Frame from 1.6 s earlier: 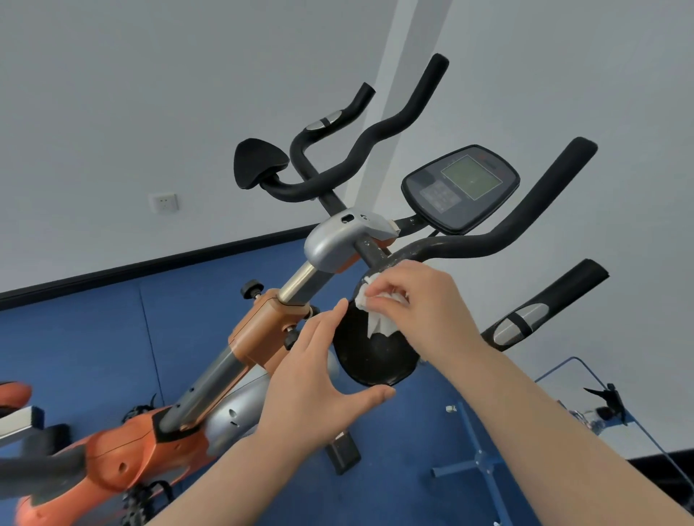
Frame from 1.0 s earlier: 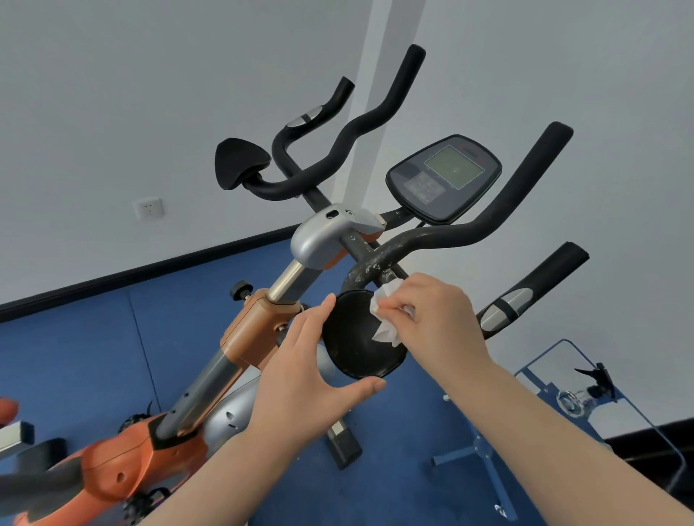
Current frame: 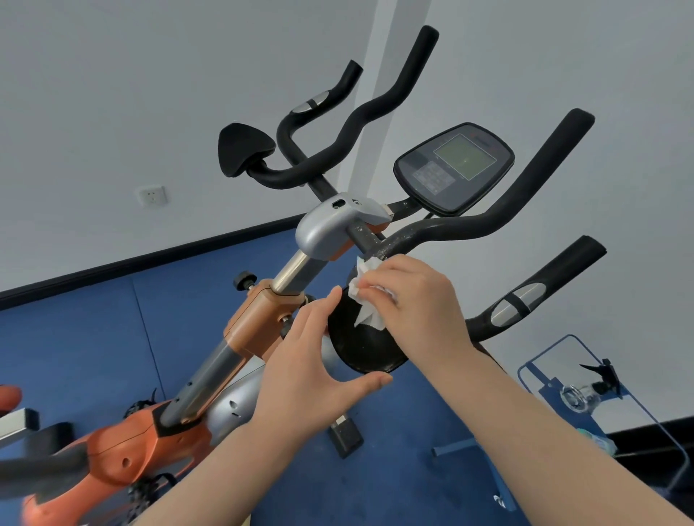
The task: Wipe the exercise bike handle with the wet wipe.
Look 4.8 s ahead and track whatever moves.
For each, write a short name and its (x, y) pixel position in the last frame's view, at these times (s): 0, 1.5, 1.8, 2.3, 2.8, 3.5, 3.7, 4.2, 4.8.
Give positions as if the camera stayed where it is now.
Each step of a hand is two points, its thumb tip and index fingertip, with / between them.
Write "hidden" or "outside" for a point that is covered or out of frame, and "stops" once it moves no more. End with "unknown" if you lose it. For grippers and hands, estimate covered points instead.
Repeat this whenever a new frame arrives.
white wet wipe: (369, 293) (382, 331) (397, 331) (330, 342) (413, 345) (395, 301) (400, 340) (387, 310) (456, 321)
left hand: (393, 382)/(345, 285) (370, 380)/(345, 292) (336, 357)/(336, 293) (305, 343)/(332, 303) (307, 349)/(330, 308) (321, 327)/(338, 292) (319, 323)/(339, 292) (341, 326)/(344, 286) (419, 319)/(415, 279)
right hand: (361, 286)/(361, 285) (364, 381)/(362, 384) (390, 365)/(392, 368) (321, 329)/(326, 329) (382, 359)/(398, 369) (376, 304)/(387, 308) (376, 336)/(382, 342) (370, 303)/(374, 307) (469, 344)/(451, 333)

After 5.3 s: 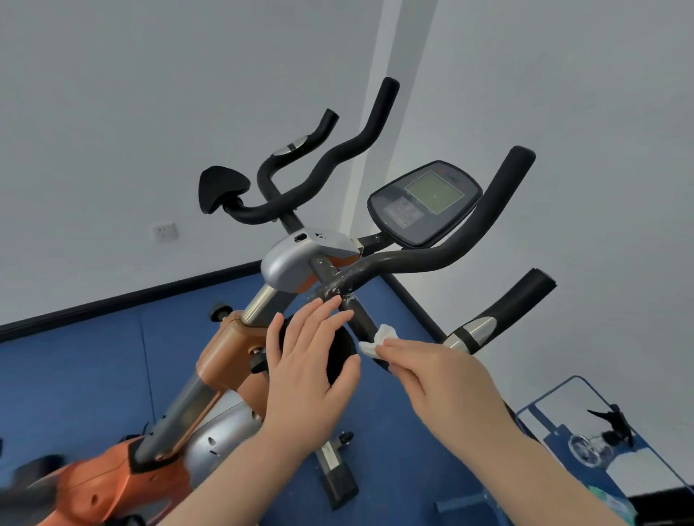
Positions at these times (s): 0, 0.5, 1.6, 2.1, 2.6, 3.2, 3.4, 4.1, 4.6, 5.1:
white wet wipe: (380, 342) (370, 315) (362, 308) (343, 301) (345, 307) (353, 316) (349, 308) (346, 308) (348, 302) (426, 346)
left hand: (351, 353)/(354, 315) (329, 332)/(338, 302) (323, 332)/(336, 323) (322, 333)/(336, 324) (323, 333)/(337, 326) (323, 334)/(336, 327) (322, 334)/(335, 328) (322, 335)/(336, 328) (320, 336)/(335, 328) (385, 328)/(398, 322)
right hand: (389, 361)/(369, 343) (384, 327)/(376, 324) (358, 291)/(356, 301) (349, 296)/(357, 320) (347, 307)/(348, 311) (359, 317)/(357, 325) (354, 299)/(356, 312) (346, 300)/(339, 296) (355, 288)/(355, 312) (460, 351)/(435, 342)

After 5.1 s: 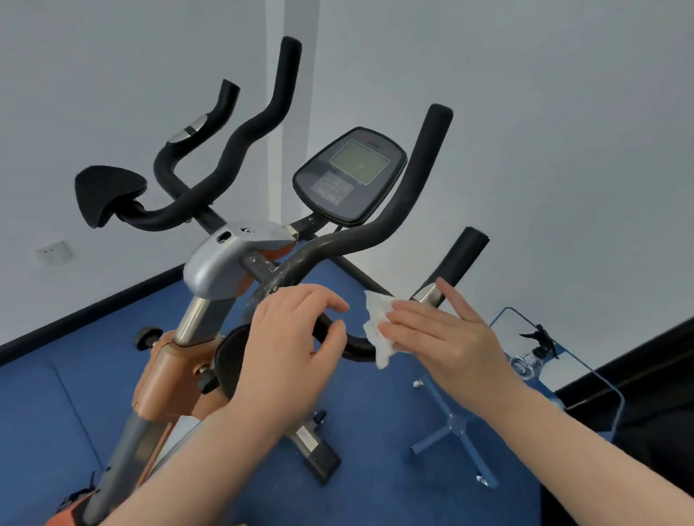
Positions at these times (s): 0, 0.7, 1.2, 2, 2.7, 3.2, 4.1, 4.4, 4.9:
white wet wipe: (381, 325) (440, 267) (444, 280) (312, 321) (292, 294) (263, 289) (271, 270) (251, 276) (273, 261)
left hand: (337, 321)/(348, 311) (349, 327)/(361, 331) (350, 325)/(359, 333) (261, 334)/(257, 307) (258, 337)/(243, 319) (261, 337)/(236, 334) (260, 335)/(243, 331) (254, 298)/(252, 289) (253, 302)/(254, 291)
right hand: (413, 323)/(388, 319) (468, 259)/(448, 247) (438, 299)/(444, 277) (320, 335)/(331, 343) (291, 286)/(290, 282) (259, 281)/(265, 291) (266, 270)/(270, 273) (249, 304)/(243, 303) (284, 271)/(283, 274)

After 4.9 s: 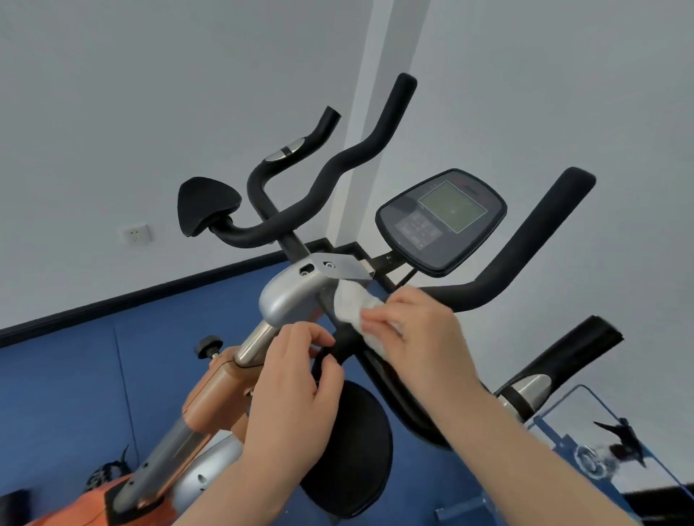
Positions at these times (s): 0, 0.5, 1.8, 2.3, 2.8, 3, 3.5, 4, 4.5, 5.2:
white wet wipe: (359, 308) (358, 301) (509, 258) (578, 188) (578, 212) (538, 257) (526, 187) (453, 274) (433, 283) (374, 299)
left hand: (334, 354)/(340, 345) (334, 356)/(339, 346) (443, 301)/(451, 280) (455, 306)/(453, 285) (456, 308)/(456, 286) (459, 308)/(455, 289) (456, 308)/(453, 284) (448, 303)/(444, 281) (361, 316)/(365, 301) (310, 351)/(327, 349)
right hand: (368, 321)/(366, 324) (378, 300)/(378, 302) (525, 265)/(513, 267) (586, 175)/(576, 148) (607, 177)/(593, 182) (555, 233)/(555, 263) (543, 210)/(545, 218) (464, 275)/(457, 290) (448, 280)/(442, 305) (381, 288)/(377, 297)

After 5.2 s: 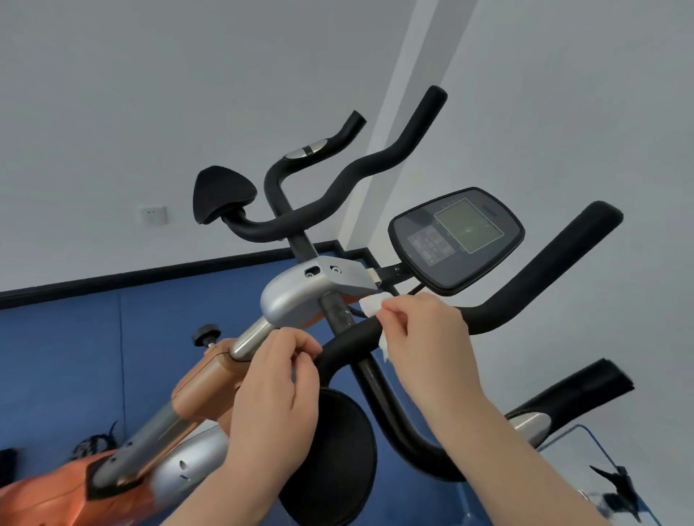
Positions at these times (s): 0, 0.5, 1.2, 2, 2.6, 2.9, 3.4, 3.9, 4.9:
white wet wipe: (376, 311) (368, 305) (326, 324) (313, 305) (346, 295) (334, 316) (334, 319) (346, 265) (354, 270)
left hand: (304, 356)/(322, 356) (302, 357)/(312, 353) (300, 356)/(310, 355) (302, 356)/(312, 355) (301, 367)/(318, 365) (302, 370)/(321, 363) (298, 366)/(314, 362) (283, 337)/(290, 339) (312, 253)/(323, 255)
right hand: (385, 301)/(379, 310) (367, 280)/(357, 282) (333, 321)/(348, 323) (319, 283)/(331, 293) (355, 294)/(347, 301) (333, 317)/(330, 321) (327, 310)/(326, 310) (336, 261)/(336, 258) (347, 255)/(349, 267)

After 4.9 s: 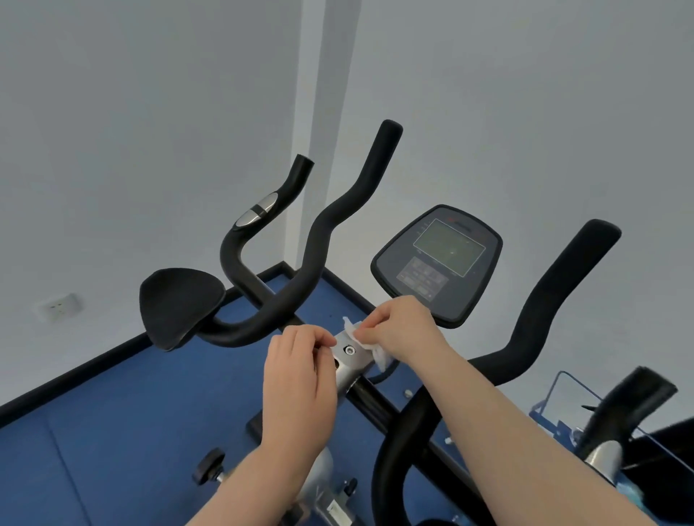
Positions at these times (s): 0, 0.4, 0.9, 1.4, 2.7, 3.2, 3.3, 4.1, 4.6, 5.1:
white wet wipe: (365, 341) (342, 343) (360, 327) (360, 331) (415, 283) (397, 254) (385, 267) (410, 267) (411, 219) (432, 224)
left hand: (323, 347)/(337, 346) (318, 349)/(330, 349) (319, 352)/(330, 349) (319, 352)/(329, 350) (383, 328)/(381, 332) (384, 324)/(384, 324) (383, 323)/(384, 323) (379, 327)/(378, 334) (379, 328)/(378, 335) (379, 324)/(380, 328)
right hand: (353, 327)/(358, 338) (324, 332)/(337, 334) (346, 320)/(356, 318) (341, 319)/(354, 325) (417, 278)/(422, 274) (402, 246)/(405, 246) (390, 262)/(393, 261) (419, 261)/(418, 262) (426, 216)/(423, 214) (448, 221)/(443, 216)

